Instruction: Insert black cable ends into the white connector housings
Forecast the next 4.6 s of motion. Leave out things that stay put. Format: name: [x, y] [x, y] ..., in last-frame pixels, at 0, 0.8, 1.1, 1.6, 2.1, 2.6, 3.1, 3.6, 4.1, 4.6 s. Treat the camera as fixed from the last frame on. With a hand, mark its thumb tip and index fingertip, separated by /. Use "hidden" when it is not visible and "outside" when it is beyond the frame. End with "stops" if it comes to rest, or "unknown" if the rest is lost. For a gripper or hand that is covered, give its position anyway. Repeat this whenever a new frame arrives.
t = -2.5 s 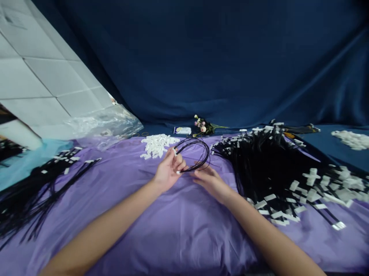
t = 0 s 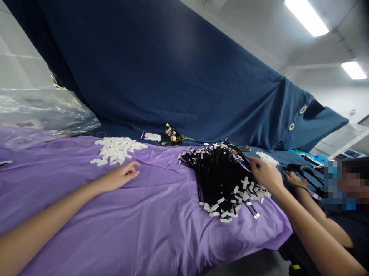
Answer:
black cable bundle with white connector and loose ends: hidden hidden hidden outside [88, 135] [150, 197] [143, 203] [143, 204] [143, 208] [138, 201]
small white connector housing: hidden hidden hidden hidden hidden hidden hidden hidden [151, 148] [150, 161]
left hand: [140, 172]/[141, 169] [121, 173]/[123, 168] unknown
right hand: [251, 160]/[250, 157] [230, 186]/[228, 173] unknown

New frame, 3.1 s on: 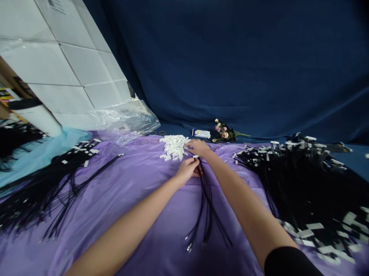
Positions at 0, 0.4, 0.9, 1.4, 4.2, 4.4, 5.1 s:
black cable bundle with white connector and loose ends: [206, 198] [206, 199] [208, 203] [205, 196] hidden [208, 201] [197, 196]
small white connector housing: hidden hidden [206, 143] [209, 156] hidden hidden [219, 162]
right hand: [187, 149]/[187, 146] [186, 149]/[187, 146] [205, 146]/[206, 141] [207, 160]/[208, 156] [223, 159]/[219, 158] [217, 167]/[212, 164] [222, 164]/[219, 163]

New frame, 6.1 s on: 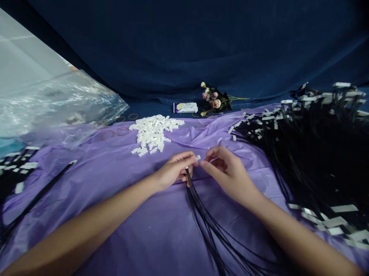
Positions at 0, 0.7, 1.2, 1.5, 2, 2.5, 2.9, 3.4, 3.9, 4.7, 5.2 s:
black cable bundle with white connector and loose ends: [206, 219] [205, 220] [206, 221] [204, 221] [202, 221] [197, 219] stops
small white connector housing: [197, 158] [198, 158] [199, 158] [197, 158] [192, 156] [190, 155] [191, 156] stops
right hand: [201, 166]/[204, 159] [189, 176]/[188, 183] [190, 177]/[190, 182] [193, 176]/[196, 179] [245, 130]/[241, 135] [210, 160]/[205, 160] [208, 162]/[203, 161] [208, 162]/[204, 159] [208, 163]/[203, 162] [215, 160]/[212, 150] [195, 184]/[195, 188]

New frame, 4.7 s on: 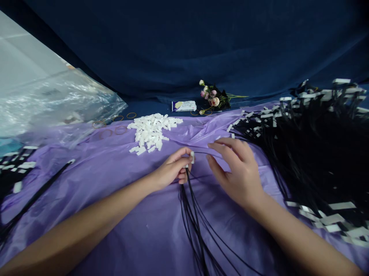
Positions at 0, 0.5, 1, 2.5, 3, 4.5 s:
small white connector housing: [192, 157] [191, 155] [190, 155] [192, 156] [193, 156] [186, 149]
left hand: [195, 159]/[192, 160] [194, 154]/[190, 158] [194, 154]/[189, 157] [195, 156]/[193, 158] [196, 157]/[194, 158] [188, 151]/[186, 152]
right hand: [213, 158]/[210, 149] [192, 182]/[193, 187] [203, 168]/[199, 168] [208, 159]/[210, 164] [208, 159]/[209, 162] [195, 188]/[191, 192]

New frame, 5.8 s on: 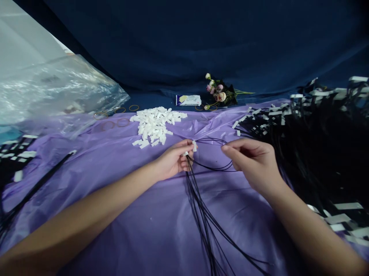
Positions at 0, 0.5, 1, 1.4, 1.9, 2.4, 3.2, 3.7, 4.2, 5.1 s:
small white connector housing: [194, 146] [198, 150] [200, 152] [200, 153] [200, 153] [194, 147] [193, 147] [194, 146] [196, 146] [197, 148]
left hand: [196, 147]/[194, 148] [199, 152]/[198, 151] [202, 153]/[200, 153] [203, 154]/[201, 153] [203, 154]/[201, 155] [196, 147]/[194, 149] [196, 147]/[193, 149] [198, 147]/[194, 149] [199, 146]/[197, 147] [201, 149]/[198, 149]
right hand: [223, 149]/[224, 151] [215, 156]/[214, 159] [216, 154]/[214, 156] [215, 156]/[213, 158] [214, 156]/[212, 159] [202, 175]/[200, 179] [221, 144]/[223, 146] [252, 128]/[250, 128] [217, 153]/[218, 157] [218, 161]/[215, 164]

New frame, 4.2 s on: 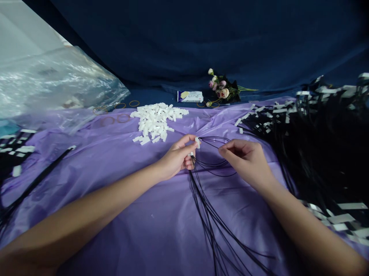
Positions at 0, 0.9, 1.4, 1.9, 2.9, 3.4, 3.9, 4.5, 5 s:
left hand: [201, 143]/[199, 144] [203, 146]/[200, 146] [205, 148]/[202, 147] [205, 149]/[203, 149] [204, 149]/[201, 150] [198, 143]/[196, 146] stops
right hand: [220, 150]/[220, 155] [221, 158]/[217, 161] [224, 151]/[223, 154] [223, 152]/[221, 155] [220, 151]/[217, 148] [206, 176]/[209, 180] [198, 177]/[199, 175] [200, 175]/[199, 179] [200, 180]/[200, 185]

